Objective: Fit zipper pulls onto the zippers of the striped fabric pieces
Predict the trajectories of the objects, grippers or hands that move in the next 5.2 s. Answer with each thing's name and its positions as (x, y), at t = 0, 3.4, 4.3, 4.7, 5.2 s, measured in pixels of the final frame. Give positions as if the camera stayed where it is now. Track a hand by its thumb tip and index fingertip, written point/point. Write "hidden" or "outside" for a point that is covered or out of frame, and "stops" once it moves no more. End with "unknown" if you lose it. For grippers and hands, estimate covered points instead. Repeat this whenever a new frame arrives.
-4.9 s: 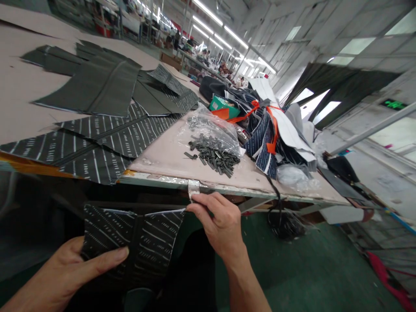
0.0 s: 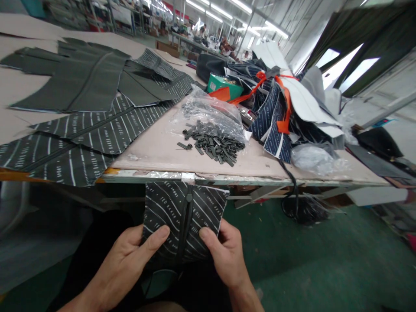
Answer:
dark striped fabric piece with zipper: hidden (121, 277) (150, 264) (168, 260) (169, 266)
small dark zipper pull: hidden (195, 160) (186, 194) (188, 197) (188, 197)
left hand: (176, 227)/(170, 250) (110, 300)/(125, 282) (144, 266)/(153, 262) (166, 251)/(176, 243) (185, 233)/(179, 238)
right hand: (201, 227)/(196, 227) (196, 166)/(196, 168) (169, 208)/(182, 196) (179, 262)/(184, 233) (193, 258)/(180, 259)

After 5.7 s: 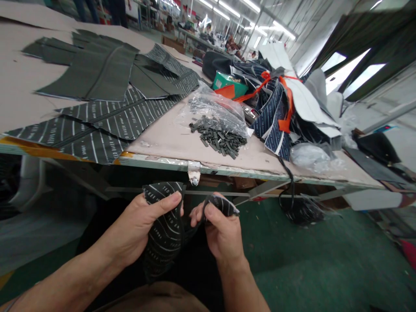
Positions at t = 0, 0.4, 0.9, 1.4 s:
dark striped fabric piece with zipper: (174, 227) (180, 220) (181, 219) (182, 216)
left hand: (188, 194)/(179, 211) (191, 191)/(186, 204) (195, 188)/(189, 202) (196, 187)/(192, 199)
right hand: (204, 205)/(203, 213) (202, 192)/(202, 202) (201, 189)/(201, 201) (200, 187)/(200, 202)

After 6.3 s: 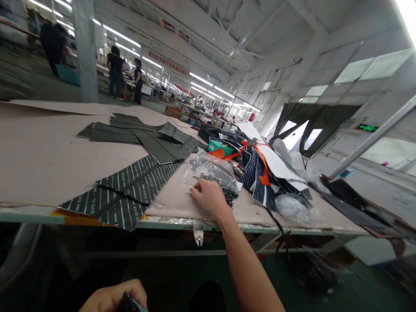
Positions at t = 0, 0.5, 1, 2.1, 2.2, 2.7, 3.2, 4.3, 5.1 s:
dark striped fabric piece with zipper: hidden hidden outside (182, 307) (187, 306) (193, 302) (191, 291) (190, 280) (191, 277)
small dark zipper pull: (192, 188) (216, 232) (199, 239) stops
right hand: (194, 189)/(194, 191) (218, 238)/(221, 239) (199, 251)/(193, 240) (201, 294)/(199, 262) (194, 304)/(194, 281) (203, 300)/(197, 298) (200, 297)/(199, 298) (207, 253)/(208, 275) (206, 247)/(206, 268)

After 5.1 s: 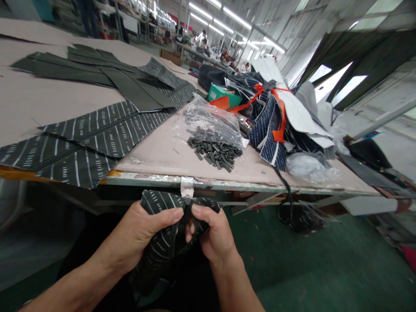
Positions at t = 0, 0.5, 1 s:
dark striped fabric piece with zipper: (170, 238) (173, 232) (181, 231)
left hand: (189, 211)/(187, 224) (192, 201)/(184, 209) (167, 228)/(168, 245)
right hand: (193, 208)/(192, 228) (192, 198)/(190, 214) (195, 233)/(189, 235)

